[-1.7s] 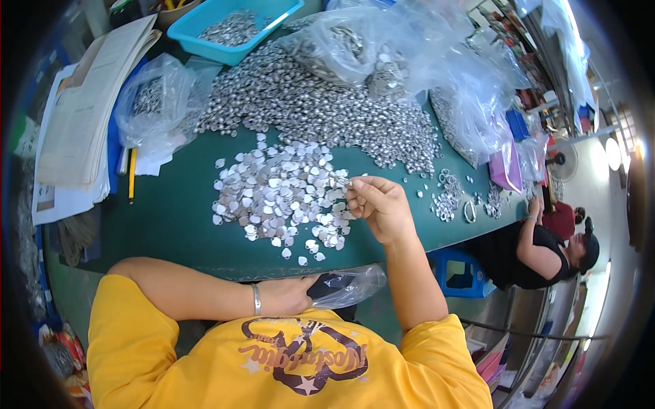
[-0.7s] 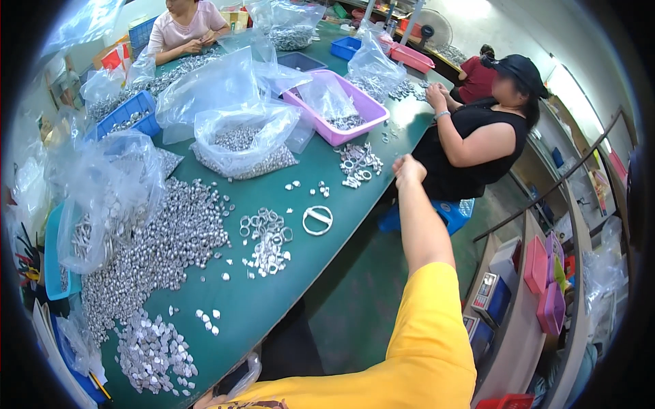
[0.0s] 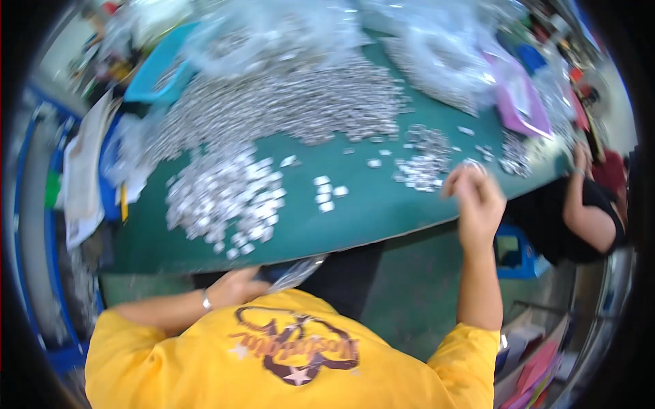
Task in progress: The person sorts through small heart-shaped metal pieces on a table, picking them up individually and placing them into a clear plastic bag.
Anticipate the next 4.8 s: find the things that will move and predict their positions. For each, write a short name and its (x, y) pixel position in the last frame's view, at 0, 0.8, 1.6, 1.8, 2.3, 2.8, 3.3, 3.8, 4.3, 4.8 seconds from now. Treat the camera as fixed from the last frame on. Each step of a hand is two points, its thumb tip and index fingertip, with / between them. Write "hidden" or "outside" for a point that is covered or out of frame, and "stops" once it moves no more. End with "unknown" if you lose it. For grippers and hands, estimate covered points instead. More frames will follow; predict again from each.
clear plastic bag: (293, 274) (304, 293) (307, 288) (302, 289) (307, 288) (302, 290) (296, 295) (293, 305) (281, 300) (288, 291)
heart-shaped metal piece: (326, 207) (332, 202) (337, 194) hidden hidden hidden hidden hidden hidden hidden
left hand: (263, 299)/(270, 291) (269, 313)/(273, 309) (270, 314)/(274, 310) (268, 314)/(272, 311) (269, 311)/(271, 308) (271, 314)/(275, 312) (273, 313)/(272, 311) (271, 317)/(270, 314) (265, 316)/(268, 310) (264, 313)/(265, 309)
right hand: (454, 181)/(450, 176) (343, 210)/(346, 198) (355, 203)/(346, 188) (318, 248)/(309, 236) (346, 219)/(329, 200) (311, 247)/(291, 229) (285, 252)/(272, 240) (271, 281)/(259, 272) (272, 289)/(255, 281) (283, 236)/(275, 231)

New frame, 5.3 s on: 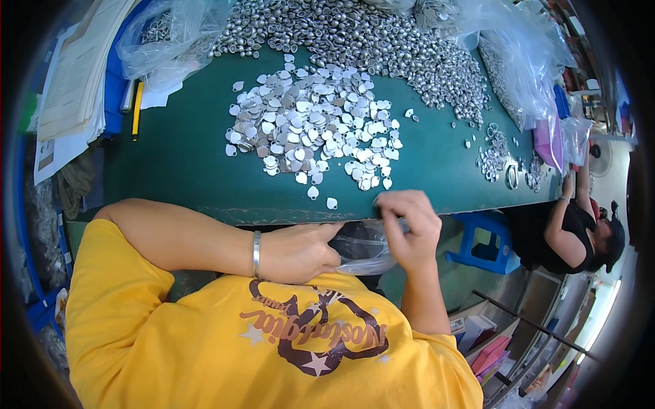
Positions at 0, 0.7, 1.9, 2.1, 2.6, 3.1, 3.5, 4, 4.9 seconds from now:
right hand: (390, 205)/(386, 200) (367, 222)/(364, 212) (366, 196)/(350, 175) (392, 197)/(384, 183) (373, 218)/(376, 205) (379, 203)/(381, 192) (385, 225)/(374, 219) (374, 220)/(368, 211) (383, 190)/(363, 166)

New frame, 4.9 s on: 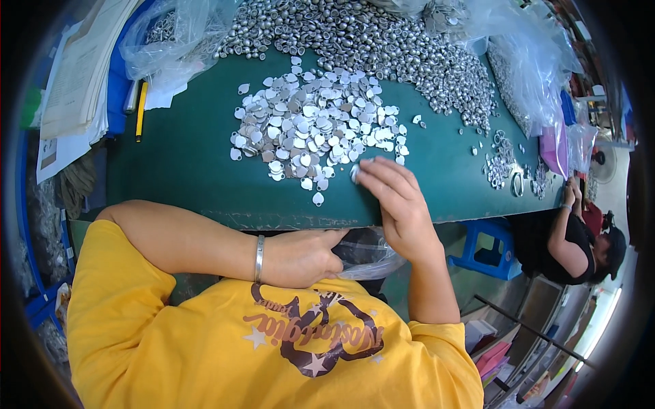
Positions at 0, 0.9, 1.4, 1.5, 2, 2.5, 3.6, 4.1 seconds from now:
right hand: (387, 195)/(367, 171) (374, 215)/(377, 206) (415, 196)/(416, 191) (420, 199)/(424, 195) (385, 206)/(382, 193) (374, 192)/(375, 174) (364, 224)/(361, 211) (358, 210)/(354, 198)

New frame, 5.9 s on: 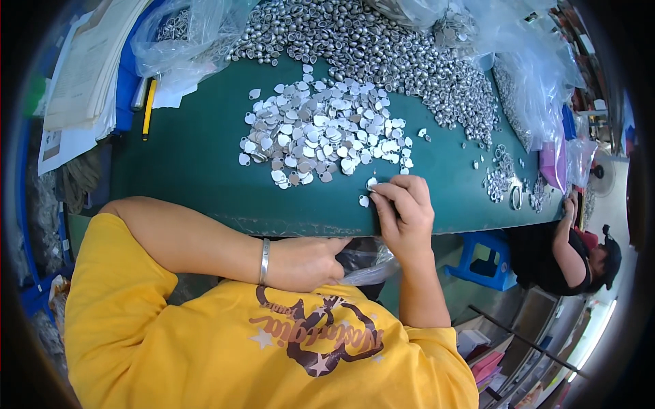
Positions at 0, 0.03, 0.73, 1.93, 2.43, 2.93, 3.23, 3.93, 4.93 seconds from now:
right hand: (377, 195)/(381, 186) (381, 197)/(385, 190) (382, 229)/(386, 223) (379, 193)/(379, 185) (373, 237)/(354, 225) (411, 188)/(404, 175) (397, 198)/(403, 189) (361, 239)/(345, 229) (387, 229)/(389, 217)

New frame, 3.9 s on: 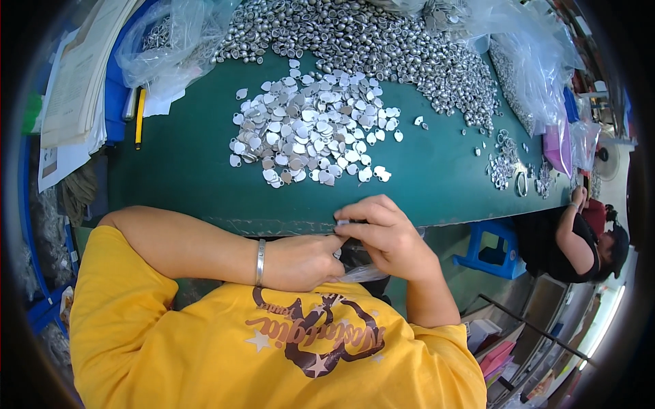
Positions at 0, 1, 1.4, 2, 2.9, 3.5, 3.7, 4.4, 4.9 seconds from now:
clear plastic bag: (360, 262) (370, 257) (363, 260) (375, 255) (374, 256) (366, 259) stops
right hand: (361, 234)/(344, 225) (387, 223)/(388, 211) (376, 243)/(375, 232) (391, 146)/(383, 128) (396, 177)/(393, 162) (380, 242)/(378, 234) (387, 209)/(387, 197) (371, 207)/(364, 192) (361, 195)/(338, 175)

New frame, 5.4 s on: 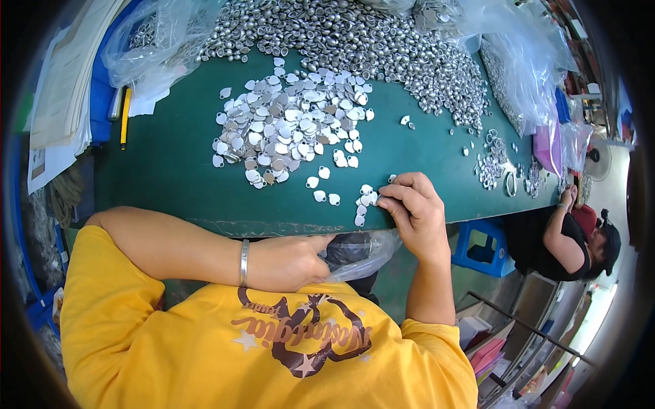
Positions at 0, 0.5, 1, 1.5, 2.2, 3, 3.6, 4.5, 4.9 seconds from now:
clear plastic bag: (360, 256) (356, 270) (551, 195) (445, 116) stops
heart-shaped metal piece: (319, 195) (319, 195) (319, 195) (319, 195) (319, 195) (319, 195) (319, 195) (317, 200) (324, 183)
left hand: (318, 283)/(322, 282) (329, 305)/(338, 304) (516, 258)/(544, 243) (393, 123)/(383, 111) (357, 200)/(367, 186) (342, 210)/(371, 215) (335, 211)/(362, 214) (313, 203)/(315, 195) (315, 170)/(314, 170)
right hand: (383, 202)/(384, 190) (367, 251)/(368, 252) (533, 192)/(568, 190) (491, 126)/(500, 100) (391, 186)/(395, 177) (371, 228)/(372, 223) (364, 244)/(363, 229) (374, 190)/(376, 182) (384, 181)/(386, 179)

